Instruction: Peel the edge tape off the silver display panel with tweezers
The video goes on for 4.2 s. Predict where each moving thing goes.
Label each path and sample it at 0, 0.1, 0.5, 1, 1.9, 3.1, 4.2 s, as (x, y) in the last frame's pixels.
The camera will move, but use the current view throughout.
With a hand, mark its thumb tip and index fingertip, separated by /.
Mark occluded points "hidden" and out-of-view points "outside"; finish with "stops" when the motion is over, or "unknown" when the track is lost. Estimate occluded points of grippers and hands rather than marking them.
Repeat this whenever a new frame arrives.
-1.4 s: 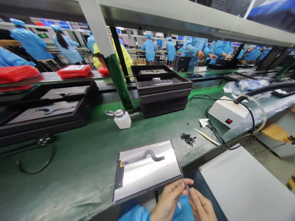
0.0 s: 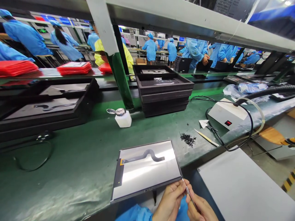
metal tweezers: (189, 193) (190, 195) (186, 187) (183, 188) (183, 189) (181, 188) (182, 191)
left hand: (186, 182)/(188, 184) (185, 182)/(187, 185) (185, 186)/(187, 184) (167, 181)/(173, 168) stops
right hand: (193, 188)/(187, 206) (191, 188)/(190, 205) (191, 191)/(189, 201) (188, 190)/(184, 203) (187, 187)/(182, 199) (184, 188)/(180, 202) (183, 188)/(181, 202)

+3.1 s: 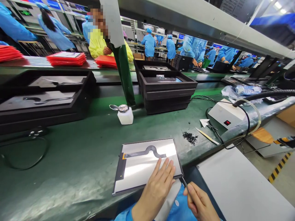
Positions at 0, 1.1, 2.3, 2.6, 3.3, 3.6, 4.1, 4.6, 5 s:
left hand: (172, 178)/(177, 167) (172, 178)/(176, 167) (170, 178)/(178, 168) (170, 178)/(177, 168) (171, 178)/(177, 167) (171, 178)/(177, 167) (171, 178)/(176, 168) (174, 177)/(178, 167) (182, 171)/(185, 181)

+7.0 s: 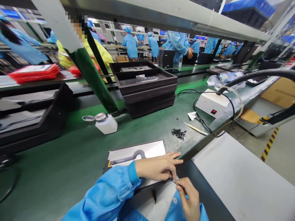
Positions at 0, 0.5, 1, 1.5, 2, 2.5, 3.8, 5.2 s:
silver display panel with flex cable: (138, 161) (138, 161) (138, 161) (138, 161) (138, 161) (138, 161) (138, 161) (133, 172)
left hand: (169, 175)/(175, 183) (172, 177)/(174, 185) (171, 175)/(175, 181) (172, 175)/(174, 181) (173, 176)/(173, 182) (172, 176)/(173, 182) (173, 170)/(175, 176) (154, 191)/(157, 181)
right hand: (178, 185)/(174, 184) (179, 186)/(174, 185) (179, 183)/(174, 182) (178, 183)/(172, 180) (174, 182)/(173, 184) (172, 181)/(173, 196) (172, 179)/(174, 192) (171, 186)/(175, 191)

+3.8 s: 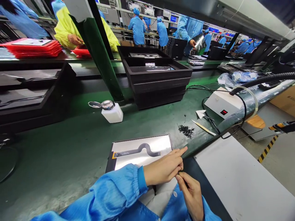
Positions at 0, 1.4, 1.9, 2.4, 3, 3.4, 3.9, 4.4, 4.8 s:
silver display panel with flex cable: (142, 158) (141, 166) stops
metal tweezers: (178, 175) (178, 181) (182, 177) (184, 182) (184, 184) (183, 180) (193, 182) (189, 188) (183, 175)
left hand: (180, 167)/(182, 174) (161, 186)/(164, 177) (161, 180)/(169, 170) (180, 174)/(186, 173) (182, 174)/(183, 175) (183, 173)/(183, 176) (183, 169)/(183, 170) (182, 169)/(181, 171) (182, 169)/(180, 172)
right hand: (177, 176)/(178, 188) (179, 184)/(180, 188) (184, 175)/(182, 182) (184, 176)/(180, 185) (184, 179)/(189, 197) (187, 181)/(184, 189) (196, 166)/(195, 187) (199, 127)/(196, 124) (186, 180)/(183, 185)

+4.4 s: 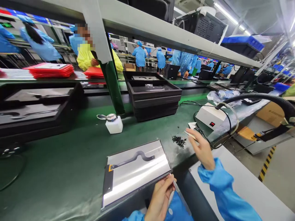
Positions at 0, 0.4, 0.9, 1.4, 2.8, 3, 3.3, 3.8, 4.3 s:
metal tweezers: (181, 194) (176, 182) (175, 183) (174, 185) (173, 182) stops
right hand: (187, 134)/(185, 132) (178, 186)/(176, 194) (176, 186)/(178, 196) (176, 188)/(177, 197) (176, 183)/(175, 195) (175, 182)/(177, 201) (174, 185)/(175, 199) (174, 184)/(172, 196) (173, 183)/(172, 197)

